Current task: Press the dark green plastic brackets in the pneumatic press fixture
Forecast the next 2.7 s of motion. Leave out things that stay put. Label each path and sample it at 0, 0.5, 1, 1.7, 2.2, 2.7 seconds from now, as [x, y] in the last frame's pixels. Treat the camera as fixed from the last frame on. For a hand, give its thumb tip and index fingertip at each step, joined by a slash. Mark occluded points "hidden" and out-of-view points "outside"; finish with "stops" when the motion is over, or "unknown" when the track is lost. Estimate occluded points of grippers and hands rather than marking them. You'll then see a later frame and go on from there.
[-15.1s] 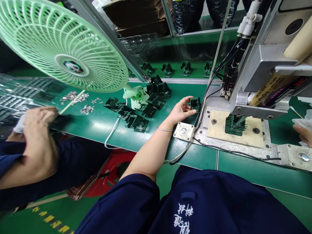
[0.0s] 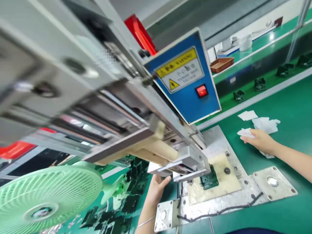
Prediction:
right hand: [240, 136]/[248, 141] [238, 141]/[250, 144] [241, 141]/[255, 144] unknown

